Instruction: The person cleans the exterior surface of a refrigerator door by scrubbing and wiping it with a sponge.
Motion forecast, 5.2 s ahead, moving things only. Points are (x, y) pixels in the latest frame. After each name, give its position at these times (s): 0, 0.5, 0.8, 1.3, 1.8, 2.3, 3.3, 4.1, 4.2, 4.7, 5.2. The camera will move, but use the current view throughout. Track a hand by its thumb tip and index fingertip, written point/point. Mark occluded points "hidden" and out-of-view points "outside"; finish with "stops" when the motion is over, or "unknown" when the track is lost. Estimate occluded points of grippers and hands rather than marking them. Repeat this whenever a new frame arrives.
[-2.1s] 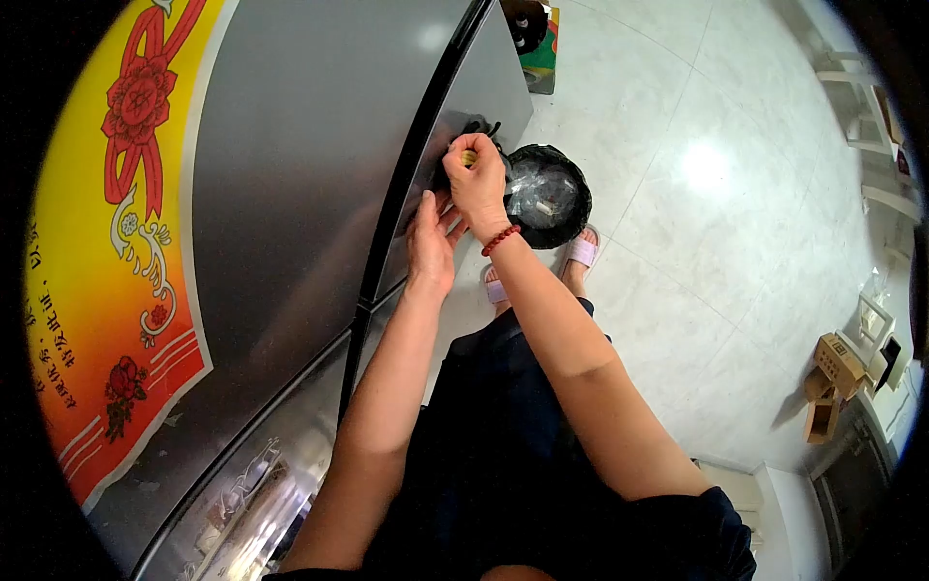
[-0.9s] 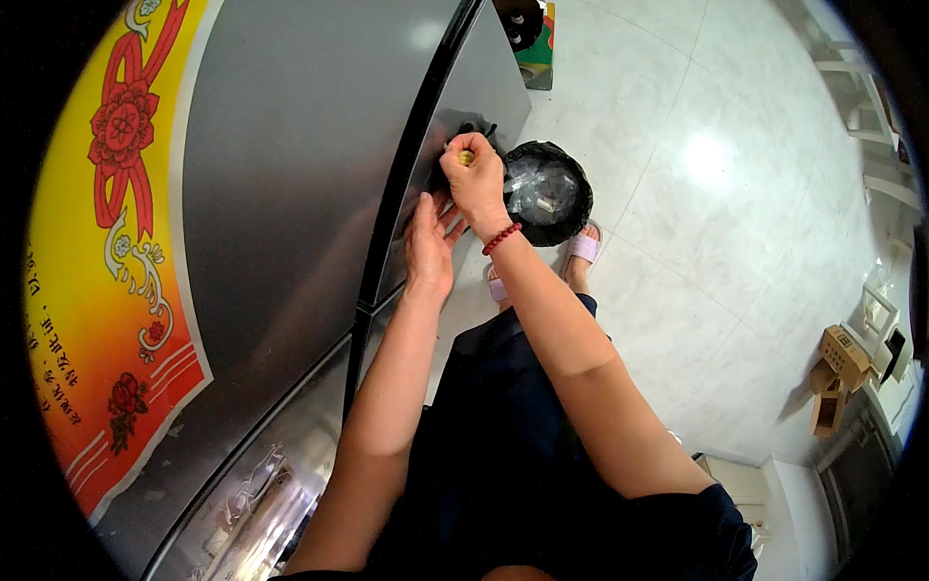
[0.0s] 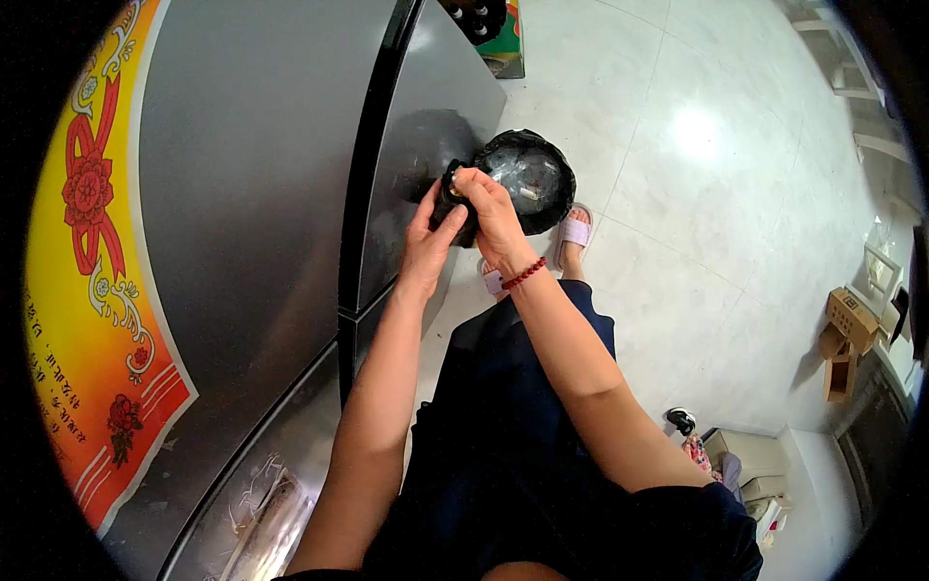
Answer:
gray and yellow cleaning cloth: (454, 206) (457, 248) (469, 239) (440, 199) (442, 199) (439, 203) (450, 217) (448, 236) (447, 238) (433, 242) (429, 247)
left hand: (458, 205)/(448, 182) (455, 235)/(446, 225) (456, 224)/(452, 217) (427, 186)/(424, 181) (426, 183)/(424, 179) (427, 185)/(423, 180) (431, 198)/(430, 191) (431, 221)/(429, 213) (430, 223)/(427, 214) (414, 227)/(422, 218) (411, 226)/(419, 217)
right hand: (461, 179)/(454, 182) (514, 199)/(508, 190) (528, 188)/(517, 184) (424, 111)/(429, 113) (427, 107)/(433, 110) (430, 106)/(434, 113) (504, 169)/(497, 168) (524, 189)/(521, 186) (523, 190)/(522, 185) (451, 201)/(447, 173) (406, 171)/(410, 172)

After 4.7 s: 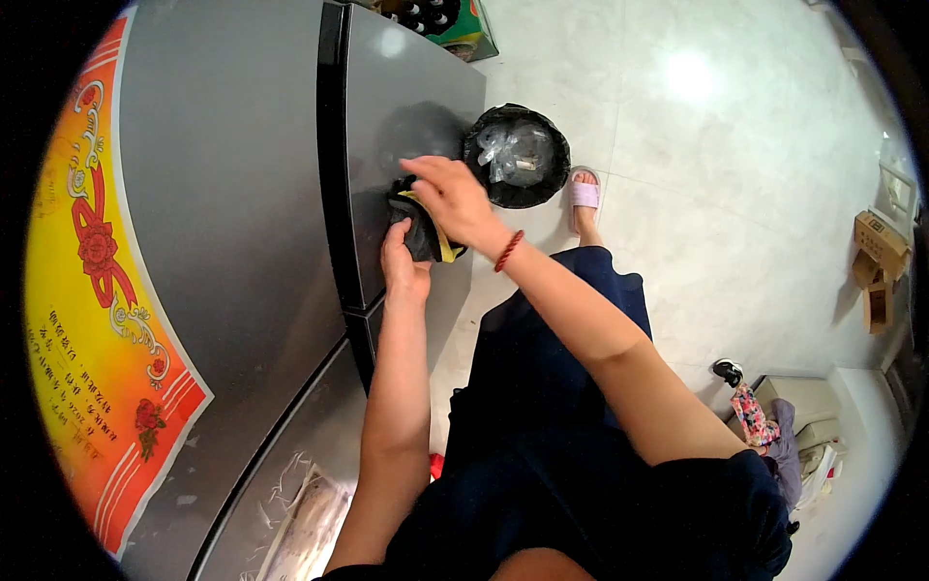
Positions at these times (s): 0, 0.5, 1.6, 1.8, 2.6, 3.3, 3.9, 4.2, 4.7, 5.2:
left hand: (402, 220)/(410, 210) (398, 219)/(406, 209) (396, 214)/(406, 203) (398, 214)/(407, 205) (394, 209)/(406, 197) (392, 205)/(406, 193) stops
right hand: (424, 187)/(414, 162) (378, 169)/(383, 170) (376, 169)/(382, 173) stops

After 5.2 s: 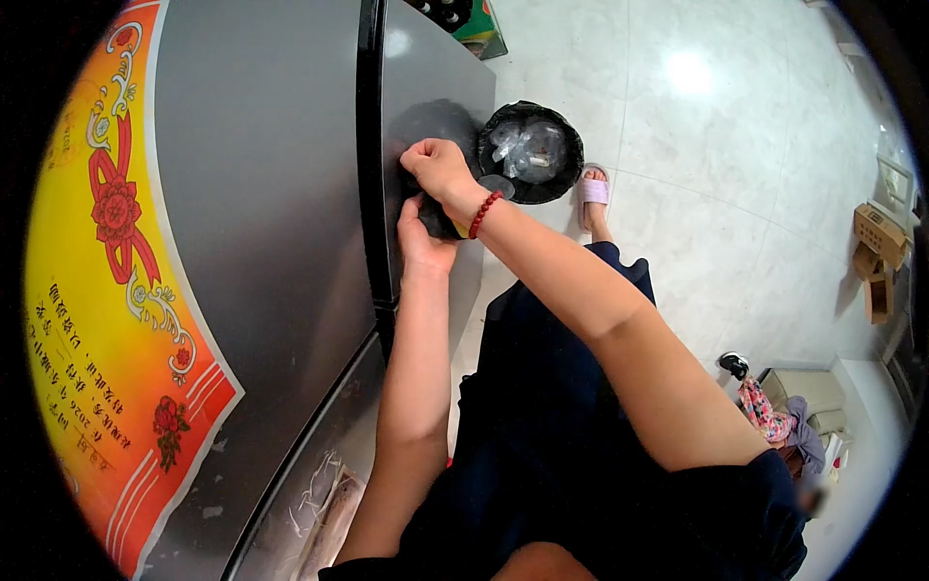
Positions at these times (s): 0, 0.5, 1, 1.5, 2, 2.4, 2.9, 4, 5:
gray and yellow cleaning cloth: (440, 218) (440, 213) (444, 218) (444, 209) (485, 186) (514, 202) (518, 240) (505, 258) (519, 276)
left hand: (415, 195)/(434, 180) (418, 196)/(433, 183) (421, 202)/(438, 186) (413, 197)/(444, 177) (444, 180)/(478, 153) (465, 168)/(497, 157) (464, 188)/(493, 181) (461, 195)/(495, 190) (485, 222)/(508, 218)
right hand: (407, 160)/(408, 165) (405, 158)/(407, 163) (416, 173)/(415, 172) (465, 261)/(440, 189) (540, 223)/(504, 175) (558, 282)/(541, 254) (561, 315)/(551, 289) (551, 324)/(543, 288) (523, 391)/(529, 336)

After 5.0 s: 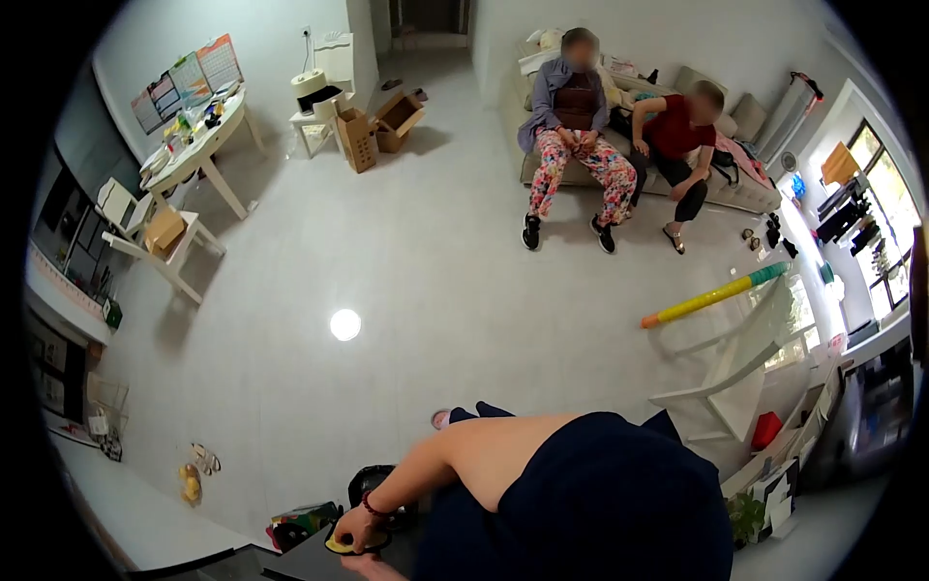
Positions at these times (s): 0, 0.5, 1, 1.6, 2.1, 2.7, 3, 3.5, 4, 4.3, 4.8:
gray and yellow cleaning cloth: (353, 542) (342, 529) (336, 531) (367, 569) (371, 572) (376, 571) (375, 571) stops
left hand: (350, 549)/(358, 536) (337, 529)/(342, 510) (321, 544)/(322, 532) (362, 579)/(360, 571) stops
right hand: (361, 553)/(348, 547) (367, 538)/(340, 536) (334, 529)/(324, 525) (341, 564)/(338, 566) (340, 573)/(337, 573) (338, 571)/(336, 571) (338, 571)/(337, 571) (339, 575)/(343, 573) stops

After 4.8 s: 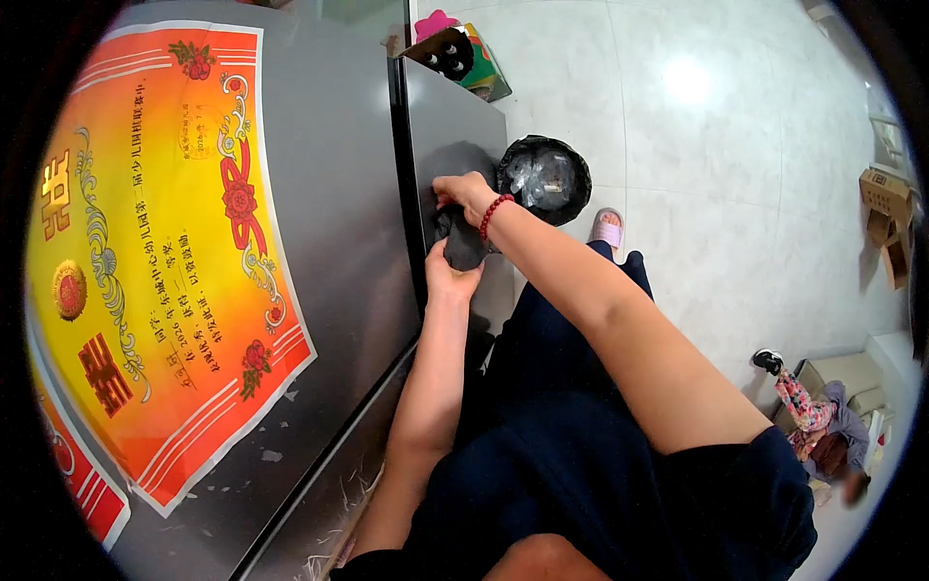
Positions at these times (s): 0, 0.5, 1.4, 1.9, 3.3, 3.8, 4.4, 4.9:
gray and yellow cleaning cloth: (462, 240) (463, 241) (452, 238) (458, 246) (484, 246) (497, 251) (503, 250) (494, 248)
left hand: (444, 238)/(456, 225) (446, 239)/(458, 225) (439, 238)/(453, 228) (446, 238)/(461, 226) (462, 243)/(473, 232) (470, 247)/(482, 239) (472, 248)/(483, 240) (468, 259)/(478, 247)
right hand: (433, 185)/(437, 192) (438, 189)/(441, 200) (424, 188)/(428, 190) (430, 189)/(430, 192) (491, 195)/(487, 192) (526, 194)/(520, 199) (534, 199)/(525, 199) (504, 237)/(497, 233)

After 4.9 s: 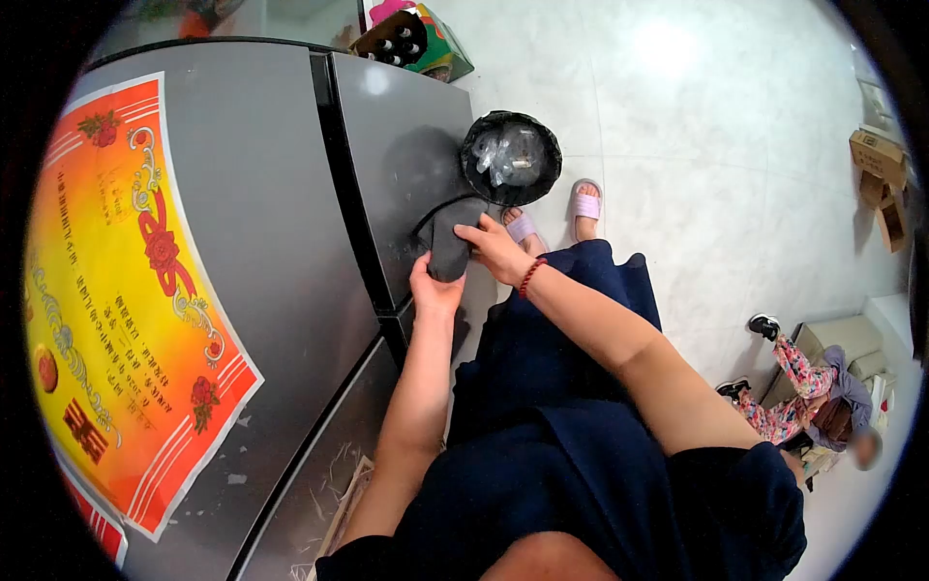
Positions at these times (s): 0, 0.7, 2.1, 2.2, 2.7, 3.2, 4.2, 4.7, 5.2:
gray and yellow cleaning cloth: (451, 238) (420, 186) (427, 209) (431, 206) (420, 195) (427, 198) (430, 174) (421, 197) (419, 193)
left hand: (425, 252)/(436, 239) (423, 258)/(435, 248) (429, 252)/(433, 254) (429, 252)/(434, 253) (435, 253)/(443, 248) (435, 248)/(446, 239) (440, 243)/(456, 232) (434, 232)/(451, 222) (427, 231)/(446, 221)
right hand: (458, 227)/(454, 221) (421, 215)/(415, 194) (413, 194)/(428, 191) (415, 193)/(430, 189) (408, 199)/(421, 189) (411, 191)/(422, 183) (418, 192)/(422, 186) (409, 221)/(407, 190) (409, 229)/(411, 204)

